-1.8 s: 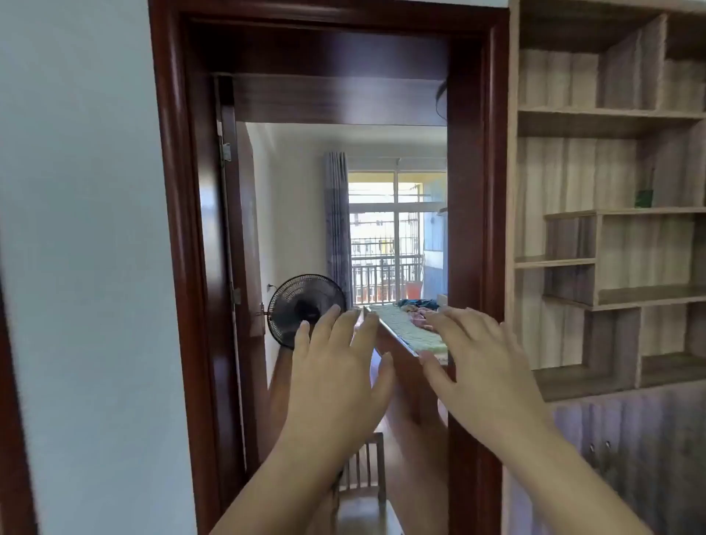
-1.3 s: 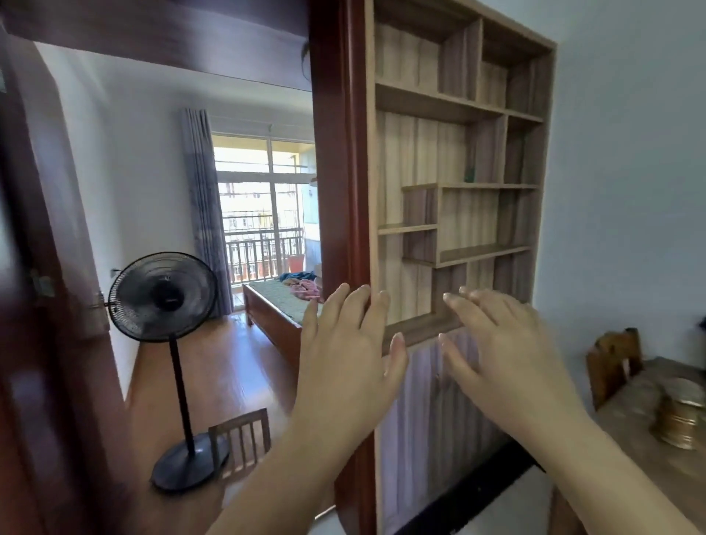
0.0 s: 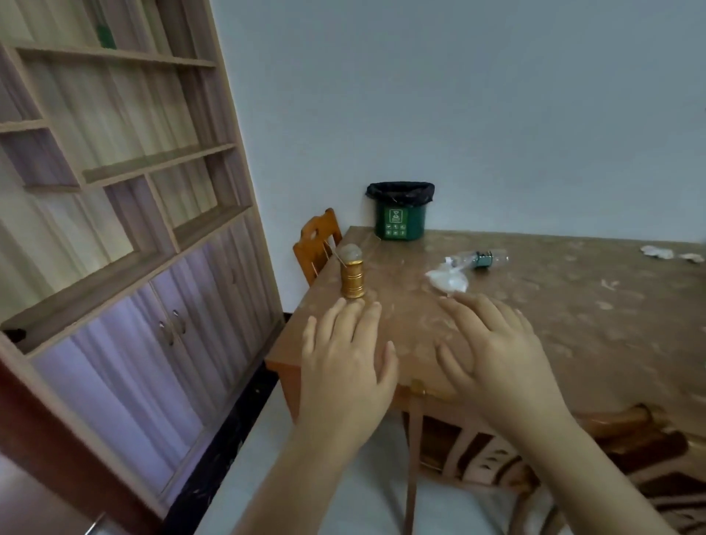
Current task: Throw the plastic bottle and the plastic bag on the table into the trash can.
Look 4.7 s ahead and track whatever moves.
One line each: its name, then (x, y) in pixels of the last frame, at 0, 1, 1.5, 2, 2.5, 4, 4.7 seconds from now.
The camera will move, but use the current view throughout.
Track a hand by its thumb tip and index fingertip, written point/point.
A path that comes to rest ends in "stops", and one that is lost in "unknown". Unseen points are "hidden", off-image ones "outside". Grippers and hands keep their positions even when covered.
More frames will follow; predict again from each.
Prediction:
clear plastic bottle with green label: (479, 259) (479, 259) (479, 259) (479, 259) (479, 259) (449, 243) (405, 220)
translucent white plastic bag: (447, 279) (447, 279) (447, 279) (447, 279) (447, 279) (441, 280) (398, 262)
left hand: (389, 340)/(377, 306) (359, 268)/(363, 258) (411, 248)/(414, 246) (433, 249)/(434, 246) (447, 257)/(448, 252) (431, 255)/(429, 246) (378, 227)/(377, 223)
right hand: (441, 337)/(444, 303) (388, 266)/(398, 253) (435, 251)/(444, 245) (444, 264)/(452, 260) (445, 274)/(455, 268) (448, 279)/(453, 274) (406, 257)/(410, 250)

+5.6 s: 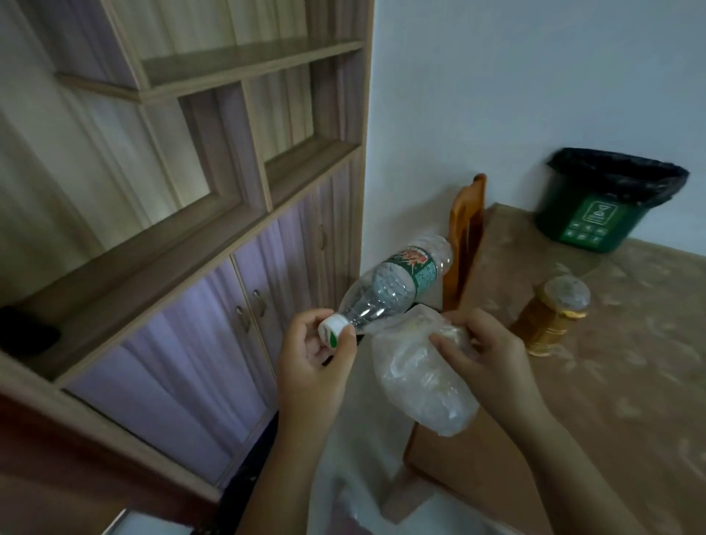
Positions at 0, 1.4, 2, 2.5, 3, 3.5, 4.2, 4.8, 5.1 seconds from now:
clear plastic bottle with green label: (395, 282) (426, 109) (516, 90) (583, 110) (596, 152) (583, 157) stops
translucent white plastic bag: (422, 371) (447, 140) (529, 128) (580, 137) (586, 146) (594, 136) (604, 117) (587, 129) (587, 129)
left hand: (350, 327)/(341, 317) (406, 116)/(404, 113) (489, 98)/(490, 91) (563, 114)/(564, 108) (593, 151)/(600, 147) (585, 152)/(588, 158) (569, 131)/(573, 134) (567, 134)/(572, 137) (574, 140)/(582, 143)
right hand: (431, 341)/(437, 329) (466, 148)/(473, 139) (551, 140)/(561, 135) (602, 152)/(614, 149) (601, 161)/(613, 157) (613, 153)/(624, 149) (631, 134)/(641, 133) (617, 159)/(635, 159) (597, 159)/(611, 162)

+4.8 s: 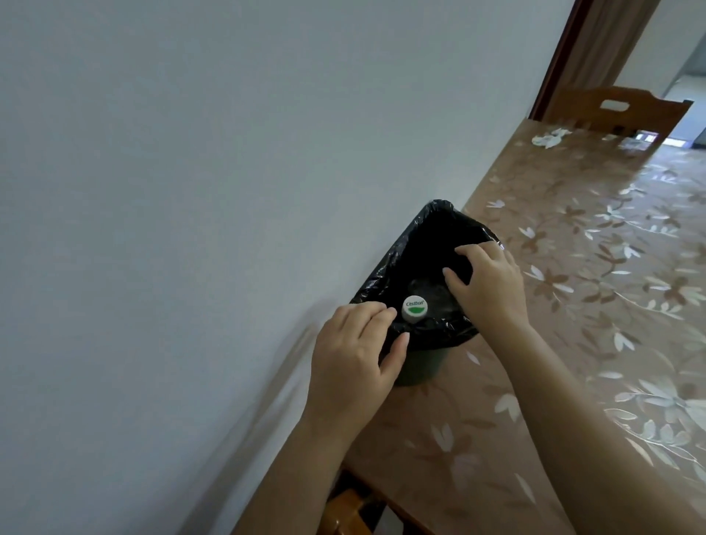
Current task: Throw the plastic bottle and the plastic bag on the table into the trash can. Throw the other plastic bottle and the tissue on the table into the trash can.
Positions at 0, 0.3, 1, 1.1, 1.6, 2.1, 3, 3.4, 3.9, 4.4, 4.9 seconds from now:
left hand: (401, 327)/(390, 310) (431, 329)/(425, 309) outside outside unknown
right hand: (449, 268)/(461, 250) (472, 310)/(483, 293) outside outside unknown

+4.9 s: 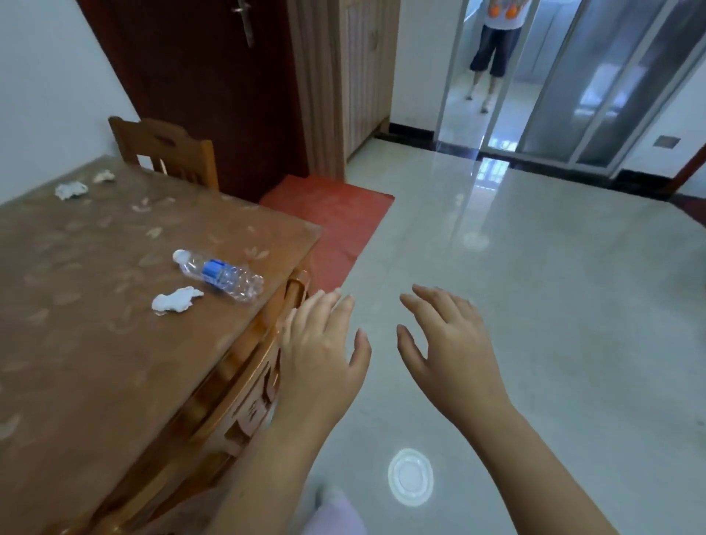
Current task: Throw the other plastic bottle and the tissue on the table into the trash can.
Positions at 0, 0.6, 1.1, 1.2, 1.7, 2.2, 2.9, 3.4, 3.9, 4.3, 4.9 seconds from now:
clear plastic bottle with blue label: (219, 276) (219, 276) (219, 276) (219, 276) (216, 279) (219, 278) (183, 247) (126, 297) outside hidden hidden
crumpled white tissue: (176, 300) (176, 300) (176, 300) (176, 300) (182, 297) (188, 295) (147, 283) (92, 364) outside hidden hidden
left hand: (360, 329)/(349, 300) (211, 217)/(202, 208) (169, 261)/(150, 267) (172, 270)/(152, 278) (184, 289)/(164, 299) (190, 290)/(179, 293) (145, 277)/(128, 274) (84, 359)/(60, 358) outside unknown
right hand: (406, 324)/(408, 302) (241, 210)/(240, 206) (210, 242)/(201, 232) (204, 247)/(193, 236) (194, 276)/(180, 252) (200, 276)/(187, 252) (165, 253)/(133, 218) (110, 313)/(45, 276) outside unknown

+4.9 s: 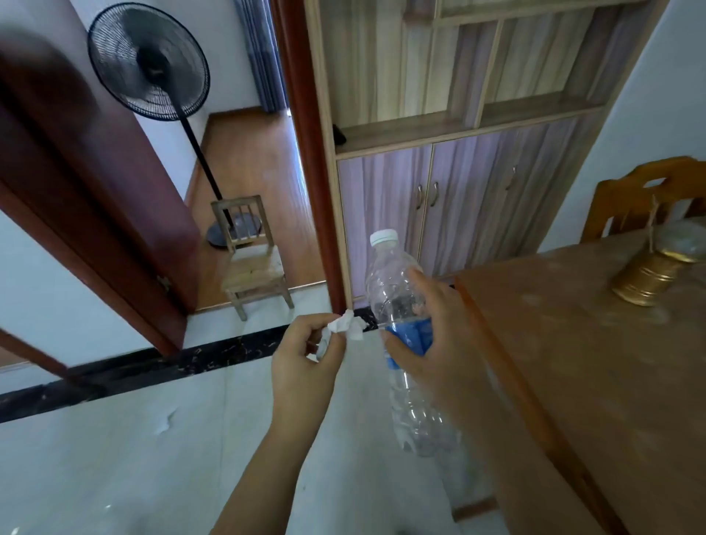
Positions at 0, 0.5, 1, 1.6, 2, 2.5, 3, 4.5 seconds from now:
clear plastic bottle with blue label: (407, 340) (370, 213) (406, 146) (509, 121) (562, 112) (660, 124) outside outside
crumpled white tissue: (343, 329) (322, 196) (373, 129) (487, 89) (550, 79) (651, 91) outside outside
left hand: (339, 328)/(343, 321) (321, 202)/(321, 191) (373, 139)/(374, 127) (484, 95)/(489, 90) (548, 87)/(552, 78) (648, 99)/(656, 86) outside outside
right hand: (377, 325)/(404, 268) (350, 202)/(368, 164) (391, 137)/(407, 99) (497, 107)/(525, 77) (552, 96)/(588, 68) (656, 101)/(705, 73) outside outside

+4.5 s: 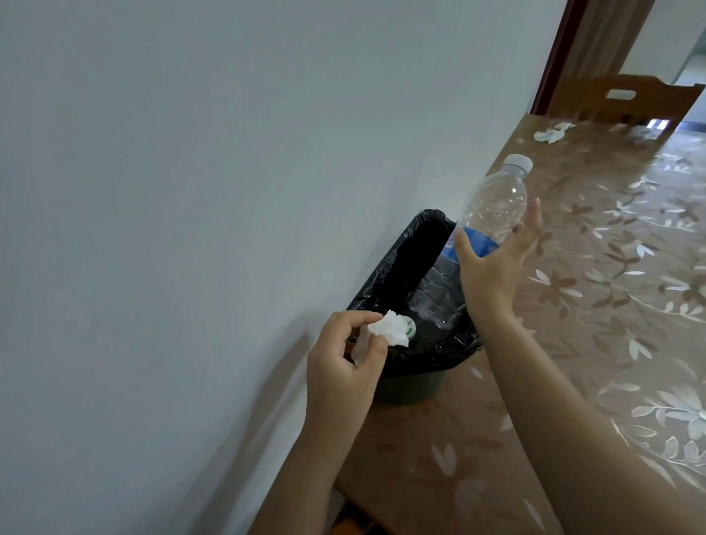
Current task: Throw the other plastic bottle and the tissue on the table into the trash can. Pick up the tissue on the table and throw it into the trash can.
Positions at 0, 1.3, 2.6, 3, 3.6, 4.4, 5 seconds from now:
clear plastic bottle with blue label: (471, 245) (432, 281) (432, 281) hidden hidden hidden hidden
crumpled white tissue: (387, 330) (435, 320) hidden hidden hidden hidden hidden
left hand: (382, 334)/(386, 318) (428, 317)/(423, 294) outside unknown
right hand: (458, 223)/(535, 199) (465, 351)/(490, 313) outside unknown

